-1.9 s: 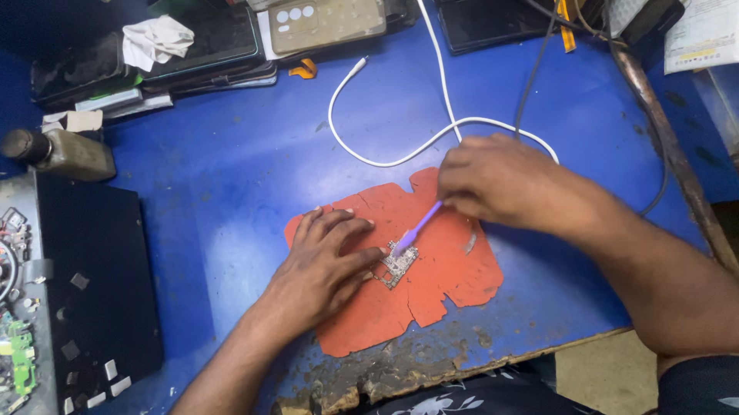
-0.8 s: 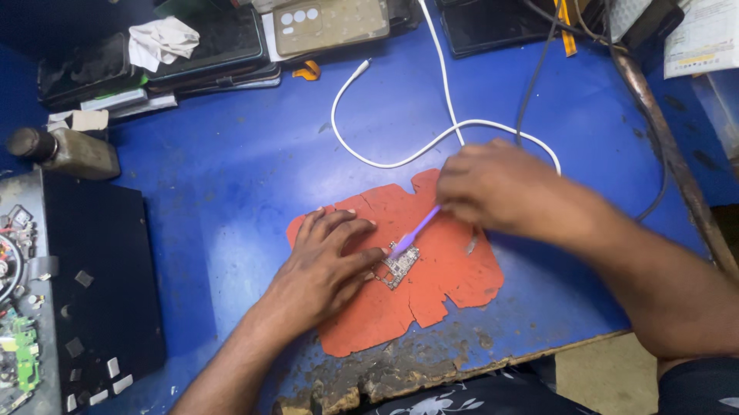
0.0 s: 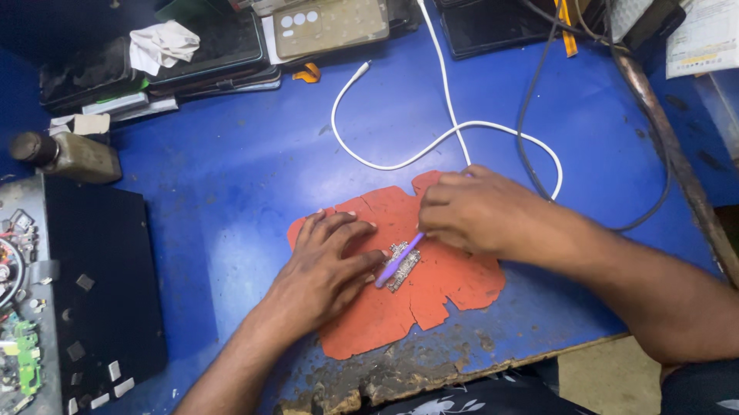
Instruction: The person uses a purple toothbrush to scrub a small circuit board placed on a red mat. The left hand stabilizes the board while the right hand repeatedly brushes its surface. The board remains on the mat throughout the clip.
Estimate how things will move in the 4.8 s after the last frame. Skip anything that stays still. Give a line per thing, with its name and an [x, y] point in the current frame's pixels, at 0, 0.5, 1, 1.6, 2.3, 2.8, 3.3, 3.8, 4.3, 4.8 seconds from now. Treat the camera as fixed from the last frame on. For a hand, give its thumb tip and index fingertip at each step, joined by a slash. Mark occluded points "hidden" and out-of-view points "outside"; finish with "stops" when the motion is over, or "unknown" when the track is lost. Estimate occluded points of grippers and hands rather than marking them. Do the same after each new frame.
purple toothbrush: [404, 254] [427, 226] [404, 254] [411, 237] [407, 250] [419, 231] [405, 253] [424, 227] [404, 256] [426, 223]
right hand: [444, 234]/[437, 221] [452, 219]/[444, 206] [445, 233]/[441, 220] [452, 229]/[441, 219] [449, 231]/[441, 219] [448, 223]/[442, 211] [446, 232]/[440, 221] [453, 218]/[449, 209] [445, 233]/[439, 222] [452, 217]/[447, 206]

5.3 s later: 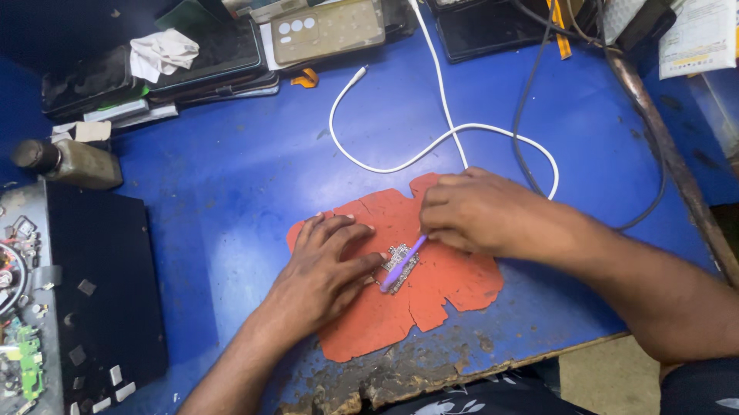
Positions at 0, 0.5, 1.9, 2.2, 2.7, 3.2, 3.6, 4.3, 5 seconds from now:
purple toothbrush: [406, 258] [427, 228] [423, 232] [430, 232] [409, 253] [429, 226] [412, 240] [407, 248] [409, 249]
right hand: [449, 236]/[438, 225] [451, 220]/[445, 211] [451, 222]/[445, 213] [454, 224]/[448, 214] [453, 231]/[443, 218] [452, 218]/[447, 207] [453, 225]/[444, 214] [445, 230]/[441, 218] [446, 234]/[435, 225]

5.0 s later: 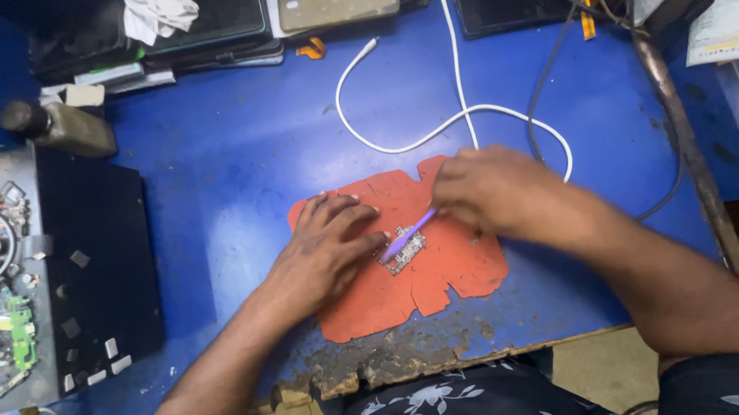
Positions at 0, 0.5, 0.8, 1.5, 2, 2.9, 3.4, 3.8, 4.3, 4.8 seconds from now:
purple toothbrush: [412, 232] [406, 230] [409, 236] [410, 234] [417, 220] [432, 211] [409, 240] [427, 223] [414, 221] [422, 213]
right hand: [451, 217]/[440, 208] [457, 211]/[439, 198] [462, 219]/[450, 203] [450, 215]/[440, 204] [453, 204]/[449, 189] [460, 200]/[455, 188] [454, 219]/[444, 208] [458, 212]/[454, 199] [455, 207]/[446, 196] [451, 203]/[444, 190]

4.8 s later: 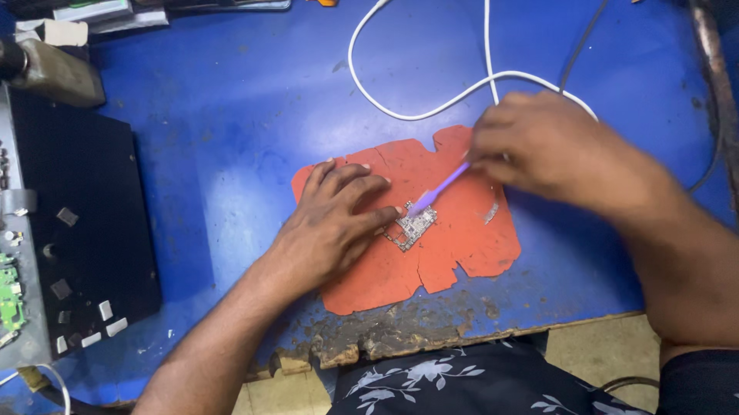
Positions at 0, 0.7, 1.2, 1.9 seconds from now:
purple toothbrush: [443, 187] [451, 188] [422, 219] [420, 217]
right hand: [476, 177]/[470, 163] [481, 180]/[475, 166] [473, 207]/[462, 192] [472, 206]/[464, 191]

